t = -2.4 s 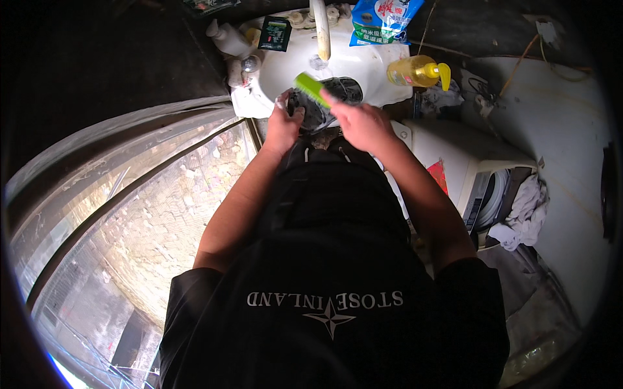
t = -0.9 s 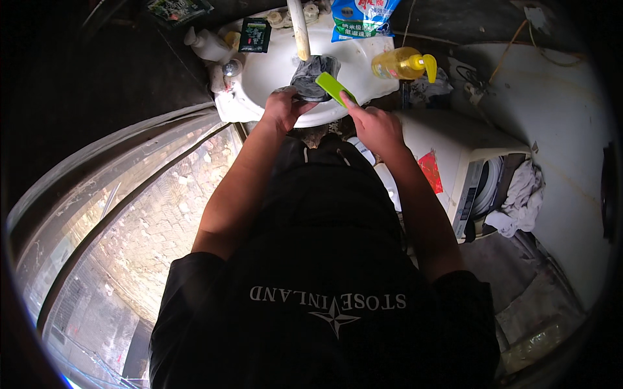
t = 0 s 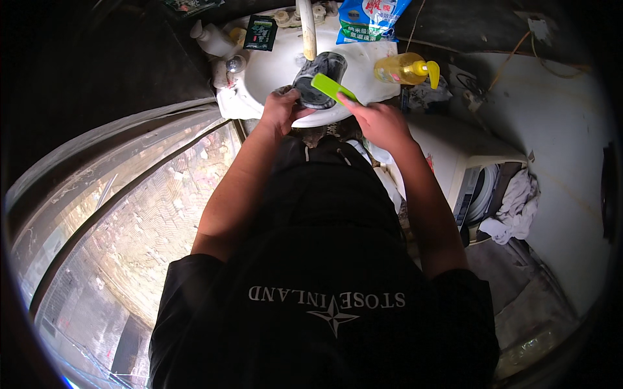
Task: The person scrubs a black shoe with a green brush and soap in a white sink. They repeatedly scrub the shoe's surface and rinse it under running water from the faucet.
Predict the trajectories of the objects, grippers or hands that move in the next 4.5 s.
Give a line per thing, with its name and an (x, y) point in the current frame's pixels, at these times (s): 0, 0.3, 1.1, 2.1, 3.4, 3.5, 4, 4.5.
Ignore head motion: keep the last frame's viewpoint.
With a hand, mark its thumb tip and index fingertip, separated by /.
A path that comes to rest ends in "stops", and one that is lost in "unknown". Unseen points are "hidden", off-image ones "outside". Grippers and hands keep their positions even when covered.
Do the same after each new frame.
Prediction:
black slide slipper: (318, 80) (309, 89) (290, 100) (290, 102) (300, 107) (298, 108) (291, 100) (294, 96)
green scrub brush: (334, 90) (352, 72) (315, 83) (319, 93) (337, 78) (341, 79) (352, 73) (332, 86)
left hand: (300, 90)/(307, 89) (281, 101)/(280, 90) (247, 118)/(248, 100) (248, 123)/(247, 99) (262, 126)/(260, 92) (258, 127)/(256, 94) (241, 122)/(239, 100) (253, 121)/(263, 109)
right hand: (361, 115)/(341, 98) (361, 96)/(358, 75) (342, 107)/(326, 87) (343, 114)/(323, 102) (352, 103)/(339, 84) (354, 103)/(343, 84) (363, 100)/(358, 79) (351, 121)/(343, 97)

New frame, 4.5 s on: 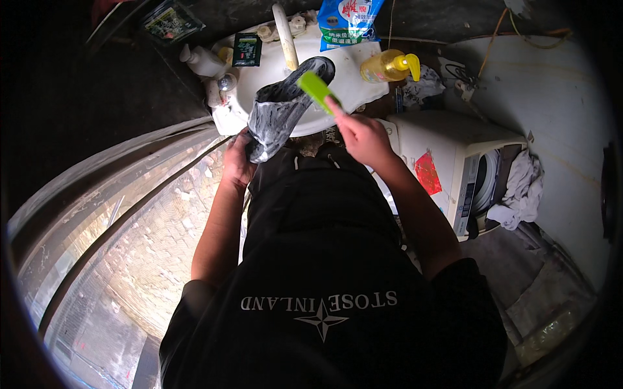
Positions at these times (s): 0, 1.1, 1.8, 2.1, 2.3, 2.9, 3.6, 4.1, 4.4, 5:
black slide slipper: (285, 107) (298, 116) (301, 115) (301, 108) (297, 106) (309, 119) (304, 105) (296, 117) (290, 124) (314, 95)
green scrub brush: (318, 92) (321, 102) (317, 94) (313, 102) (325, 113) (331, 110) (311, 120) (327, 99) (332, 92) (368, 72)
left hand: (249, 135)/(258, 123) (258, 137)/(259, 117) (274, 131)/(267, 113) (269, 125)/(263, 112) (264, 124)/(258, 110) (278, 129)/(278, 106) (267, 123)/(267, 100) (257, 134)/(258, 115) (255, 142)/(261, 122) (283, 120)/(288, 98)
right hand: (342, 124)/(331, 102) (335, 116)/(328, 94) (332, 113)/(330, 97) (332, 121)/(326, 106) (348, 123)/(347, 123) (335, 109)/(342, 118) (324, 119)/(328, 120) (368, 103)/(338, 93) (367, 104)/(345, 90) (350, 86)/(353, 92)

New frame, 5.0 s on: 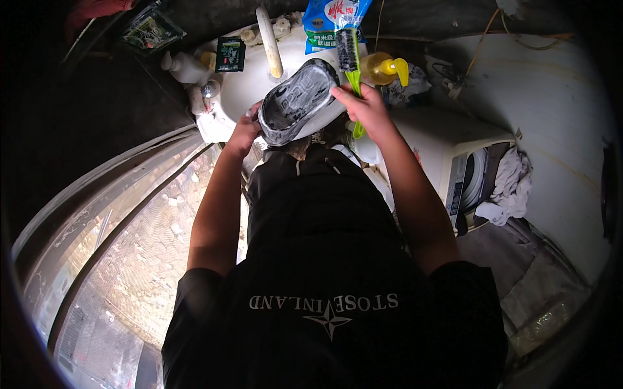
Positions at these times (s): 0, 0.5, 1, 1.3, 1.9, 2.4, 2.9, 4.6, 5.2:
black slide slipper: (298, 100) (308, 93) (308, 89) (311, 88) (305, 94) (306, 83) (290, 106) (281, 107) (273, 113)
green scrub brush: (353, 76) (338, 72) (321, 83) (328, 76) (331, 70) (316, 70) (305, 83) (287, 91) (278, 99)
left hand: (268, 126)/(272, 104) (309, 121)/(301, 92) (314, 101)/(302, 95) (316, 99)/(305, 91) (303, 99)/(299, 91) (302, 98)/(296, 89) (280, 116)/(272, 105) (238, 113)/(257, 109) (226, 125)/(246, 122)
right hand: (335, 91)/(339, 96) (320, 90)/(325, 94) (354, 112)/(328, 88) (355, 109)/(334, 80) (342, 90)/(337, 75) (331, 96)/(325, 76) (314, 102)/(306, 86) (310, 114)/(300, 94) (301, 122)/(287, 102)

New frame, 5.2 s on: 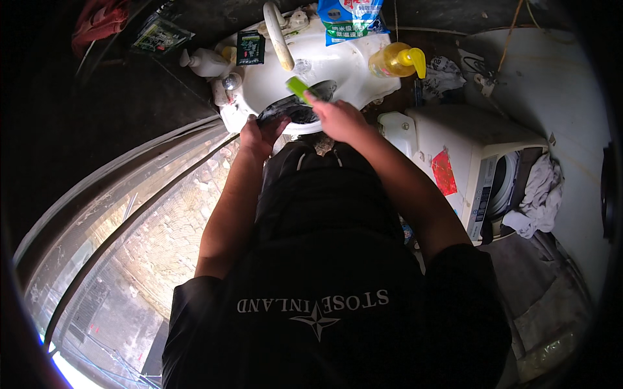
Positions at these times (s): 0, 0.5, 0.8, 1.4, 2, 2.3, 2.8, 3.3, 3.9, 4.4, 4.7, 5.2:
black slide slipper: (297, 104) (322, 93) (323, 90) (313, 81) (317, 76) (310, 79) (299, 93) (277, 112) (277, 106) (294, 88) (292, 97) (283, 105)
green scrub brush: (300, 90) (311, 81) (340, 78) (343, 76) (339, 76) (335, 73) (325, 77) (282, 91) (288, 96) (302, 97) (320, 90) (302, 83)
left hand: (249, 115)/(271, 112) (289, 88)/(300, 93) (304, 87)/(303, 89) (318, 97)/(308, 85) (332, 93)/(324, 82) (323, 96)/(315, 84) (301, 111)/(291, 99) (265, 120)/(264, 114) (262, 112)/(256, 104) (260, 90)/(282, 82) (268, 104)/(268, 100) (263, 118)/(261, 113)
right hand: (323, 115)/(309, 94) (334, 115)/(320, 86) (352, 104)/(344, 84) (352, 102)/(350, 80) (362, 110)/(345, 86) (352, 101)/(341, 81) (332, 97)/(329, 82) (302, 110)/(289, 93) (304, 118)/(294, 101) (313, 120)/(303, 102) (334, 111)/(324, 92) (316, 101)/(310, 88)

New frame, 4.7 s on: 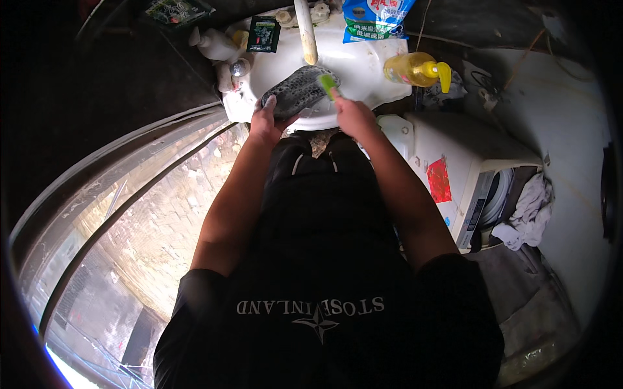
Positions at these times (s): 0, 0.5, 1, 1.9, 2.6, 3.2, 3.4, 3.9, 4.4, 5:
black slide slipper: (299, 91) (289, 97) (292, 94) (312, 79) (283, 50) (305, 58) (321, 71) (324, 76) (310, 86) (290, 91)
green scrub brush: (329, 87) (309, 75) (294, 81) (311, 95) (355, 81) (371, 77) (350, 83) (356, 86) (323, 88) (302, 106)
left hand: (275, 96)/(274, 91) (268, 110)/(264, 104) (269, 104)/(268, 97) (269, 75)/(296, 72) (305, 47)/(290, 55) (307, 73)/(293, 68) (329, 95)/(320, 85) (334, 103)/(326, 102) (307, 112)/(314, 101) (294, 125)/(299, 112)
right hand: (342, 110)/(333, 89) (322, 98)/(317, 84) (310, 102)/(299, 88) (327, 115)/(317, 96) (365, 103)/(364, 82) (380, 106)/(381, 83) (367, 113)/(365, 87) (376, 113)/(367, 91) (332, 96)/(334, 91) (318, 17)/(326, 6)

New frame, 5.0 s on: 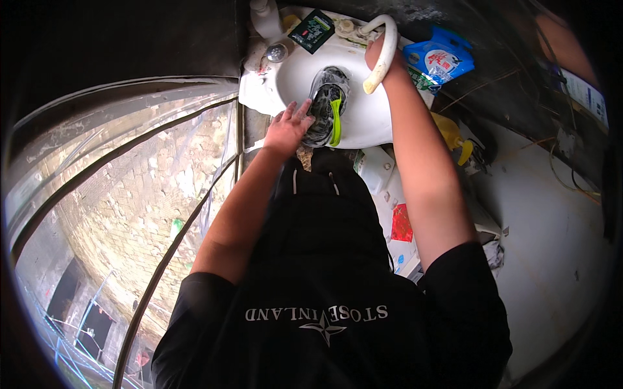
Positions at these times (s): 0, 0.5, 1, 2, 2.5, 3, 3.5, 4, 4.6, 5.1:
faucet knob: (375, 39) (374, 33) (379, 33) (394, 41) stops
left hand: (298, 129)/(308, 118) (297, 135)/(301, 116) (313, 127)/(323, 108) (367, 78)/(367, 84) (341, 89)/(354, 87) (366, 89)/(359, 85) (335, 76)/(349, 78) (335, 62)/(357, 72) (367, 85)/(360, 85) (331, 75)/(339, 73)
right hand: (370, 39)/(381, 32) (376, 38)/(384, 29) (381, 35)/(384, 27) (363, 78)/(347, 80) (325, 76)/(328, 78) (371, 86)/(354, 83) (328, 68)/(326, 70) (332, 72)/(326, 70) (357, 83)/(347, 80) (333, 65)/(324, 70)

